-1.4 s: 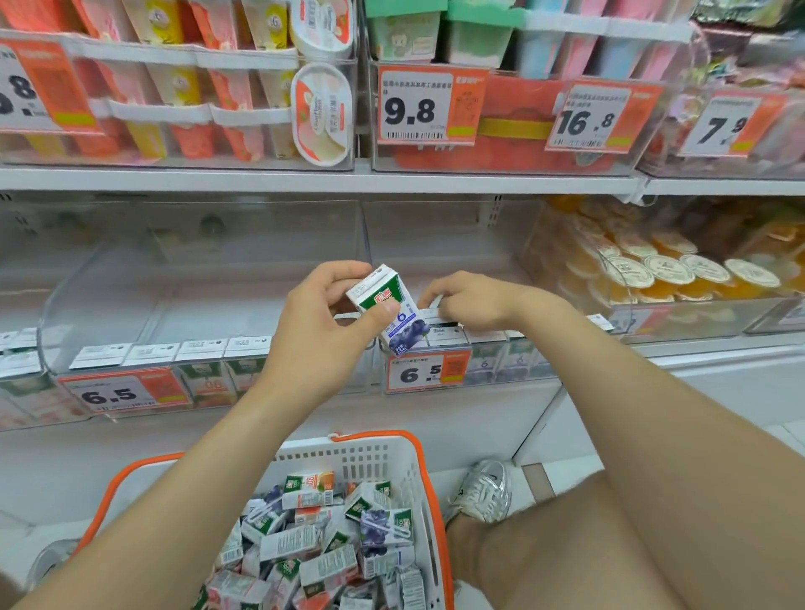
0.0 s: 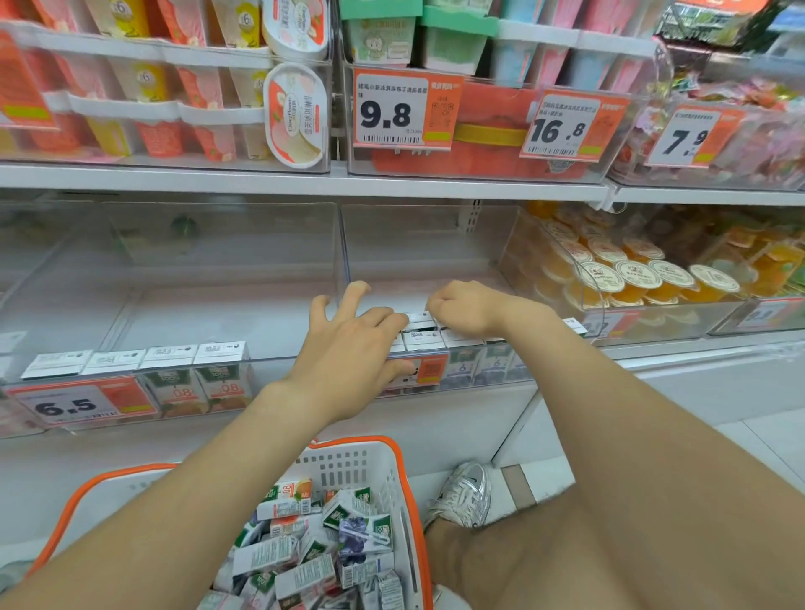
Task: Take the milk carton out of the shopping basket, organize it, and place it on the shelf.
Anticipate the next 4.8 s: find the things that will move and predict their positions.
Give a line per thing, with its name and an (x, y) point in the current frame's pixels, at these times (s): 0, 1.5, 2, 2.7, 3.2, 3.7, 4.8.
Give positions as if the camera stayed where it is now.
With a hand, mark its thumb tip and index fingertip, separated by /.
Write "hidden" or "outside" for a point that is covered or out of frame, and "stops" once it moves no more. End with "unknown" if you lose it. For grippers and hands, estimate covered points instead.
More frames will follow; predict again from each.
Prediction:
orange juice carton: hidden (265, 503) (271, 507) (224, 485) (154, 481) (262, 298) (272, 371)
orange juice carton: hidden (195, 532) (200, 547) (153, 500) (64, 489) (86, 374) (145, 318)
left hand: (413, 361)/(398, 326) (193, 598)/(202, 555) (201, 585)/(203, 518) (190, 522)/(176, 452) (103, 490)/(106, 427) (121, 358)/(116, 324) (84, 272)/(129, 292)
right hand: (437, 302)/(450, 322) (312, 527)/(279, 492) (274, 522)/(284, 480) (228, 510)/(242, 469) (159, 442)/(156, 440) (271, 295)/(261, 248) (146, 346)/(155, 310)

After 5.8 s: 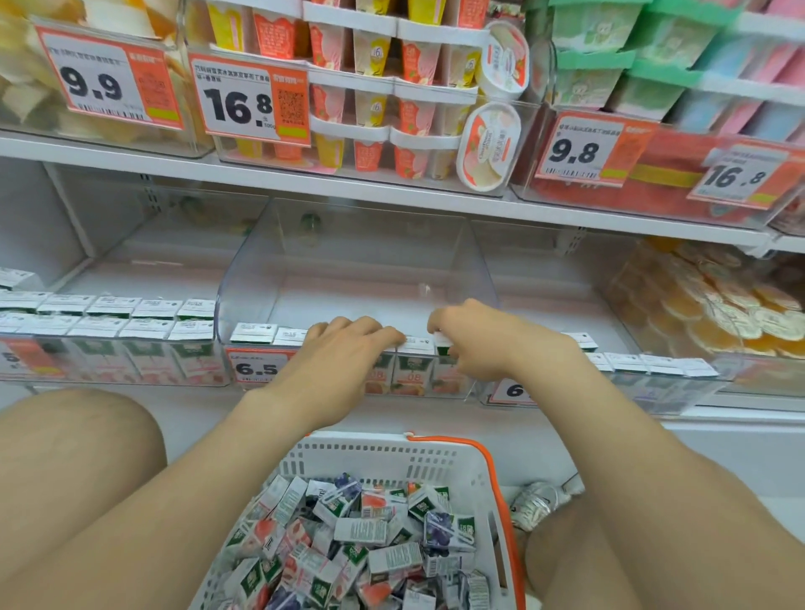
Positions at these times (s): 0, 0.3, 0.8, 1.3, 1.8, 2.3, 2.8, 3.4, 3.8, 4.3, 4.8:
pink peach drink carton: (360, 531) (360, 531) (360, 531) (360, 531) (364, 513) (366, 481) (265, 378) (28, 240) (24, 245) (18, 254) (11, 266)
purple grape drink carton: (449, 532) (449, 532) (449, 532) (449, 532) (434, 521) (418, 504) (332, 399) (82, 257) (85, 262) (133, 260) (328, 294)
left hand: (349, 358)/(406, 327) (356, 361)/(398, 335) (354, 527)/(365, 515) (322, 535)/(340, 490) (357, 516)/(349, 513) (365, 423)/(373, 441) (289, 323)/(279, 348) (28, 234)/(34, 216) (40, 279)/(79, 276) (117, 288)/(138, 249) (326, 301)/(320, 272)
right hand: (469, 350)/(445, 335) (465, 352)/(449, 342) (455, 515)/(446, 511) (465, 532)/(450, 519) (444, 540)/(442, 499) (392, 461)/(414, 451) (309, 366)/(338, 345) (96, 259)/(105, 215) (91, 259)/(101, 228) (154, 245)/(141, 214) (327, 259)/(317, 252)

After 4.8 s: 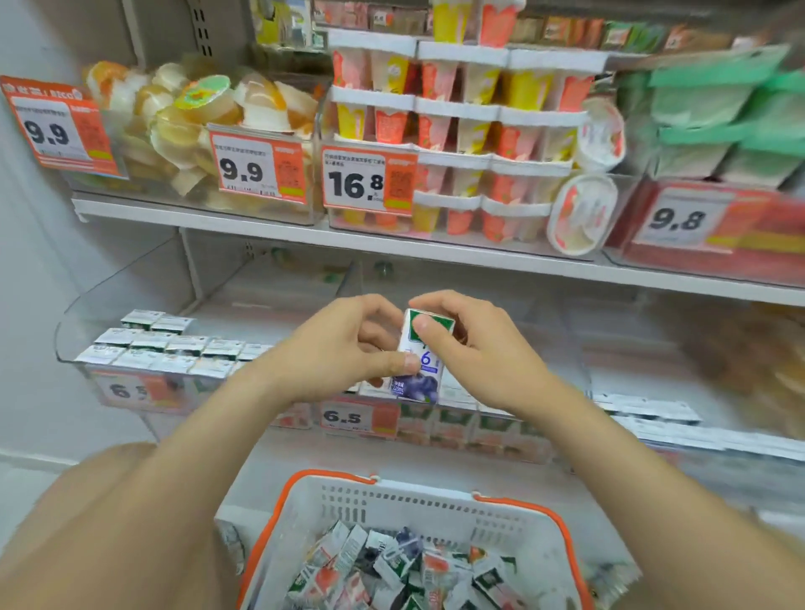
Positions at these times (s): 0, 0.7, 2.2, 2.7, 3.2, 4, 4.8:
purple grape drink carton: (421, 356) (710, 365) (710, 417) (710, 417) (710, 417) (710, 417) hidden
purple grape drink carton: hidden hidden hidden hidden hidden (418, 531) (341, 391)
pink peach drink carton: outside outside outside outside outside (473, 535) (420, 416)
left hand: (419, 362)/(412, 333) (659, 417)/(643, 398) outside outside outside (428, 499)/(429, 487) (355, 364)/(346, 340)
right hand: (420, 321)/(408, 313) (734, 353)/(721, 329) outside outside outside (481, 485)/(474, 491) (417, 400)/(428, 379)

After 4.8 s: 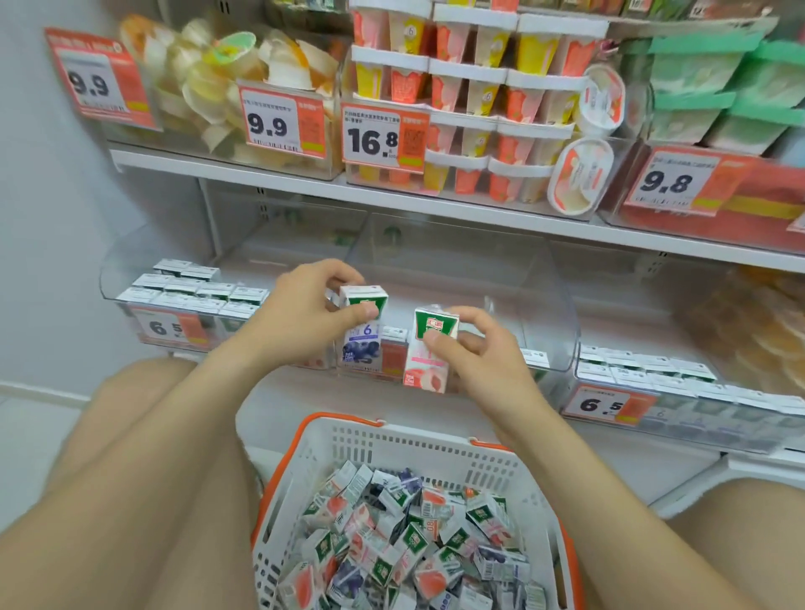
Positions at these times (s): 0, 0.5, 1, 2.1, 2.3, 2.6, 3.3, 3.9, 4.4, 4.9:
purple grape drink carton: (362, 327) (214, 244) (179, 239) (426, 281) (510, 295) (639, 313) (733, 379) hidden hidden (728, 378)
pink peach drink carton: (430, 351) (268, 252) (213, 275) (233, 277) stops
left hand: (375, 304)/(368, 284) (204, 247)/(198, 223) (170, 240)/(167, 222) (429, 240)/(425, 242) (469, 247)/(485, 261) (581, 329)/(594, 327) (680, 397)/(665, 360) (638, 399)/(586, 333) (642, 406)/(604, 327) (450, 467)/(435, 477)
right hand: (429, 336)/(438, 321) (267, 265)/(263, 234) (227, 274)/(226, 284) (427, 269)/(426, 245) (504, 266)/(491, 266) (636, 270)/(624, 286) (734, 378)/(712, 362) (645, 327)/(644, 358) (660, 325)/(654, 340) (494, 491)/(493, 499)

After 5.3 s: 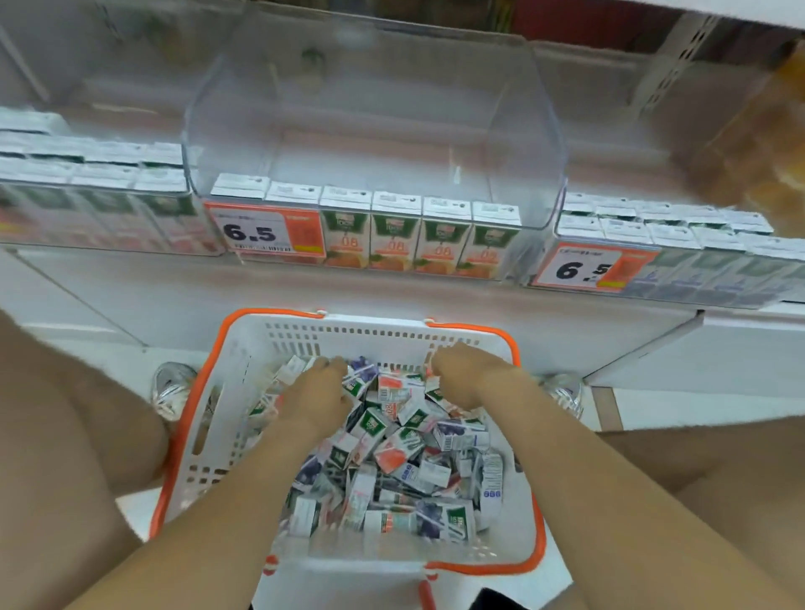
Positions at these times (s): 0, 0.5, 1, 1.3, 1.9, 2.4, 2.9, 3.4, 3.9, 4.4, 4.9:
purple grape drink carton: (358, 377) (360, 374) (365, 384) (336, 361) outside outside outside (288, 92) (638, 111) outside (796, 208)
pink peach drink carton: hidden (434, 384) (414, 382) (383, 346) (39, 20) (74, 113) (78, 118) (82, 123) stops
left hand: (343, 394)/(343, 374) (360, 392)/(351, 375) (360, 335)/(357, 338) (345, 296)/(323, 327) outside outside outside (236, 24)/(263, 26) (513, 66)/(541, 67) (692, 224)/(700, 200) (671, 240)/(668, 218)
right hand: (457, 376)/(444, 382) (452, 399)/(442, 373) (411, 355)/(405, 363) (372, 308)/(364, 326) (52, 48)/outside (88, 119)/(98, 128) (13, 40)/outside (309, 59)/(308, 60) (634, 56)/(643, 103) outside outside/(781, 176)

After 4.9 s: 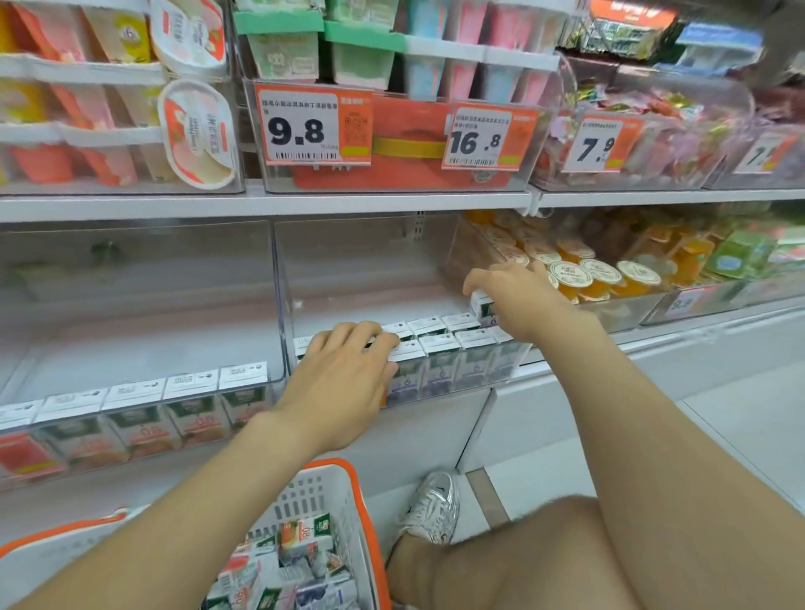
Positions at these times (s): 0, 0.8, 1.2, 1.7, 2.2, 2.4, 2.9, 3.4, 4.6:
pink peach drink carton: hidden hidden hidden hidden hidden outside (88, 599) outside hidden
left hand: (389, 359)/(392, 339) (261, 360)/(271, 351) (75, 475)/(75, 473) outside outside outside outside outside outside
right hand: (515, 301)/(467, 286) (333, 313)/(320, 308) (134, 485)/(147, 501) (218, 554)/(201, 573) outside outside (94, 575)/(90, 569) outside outside

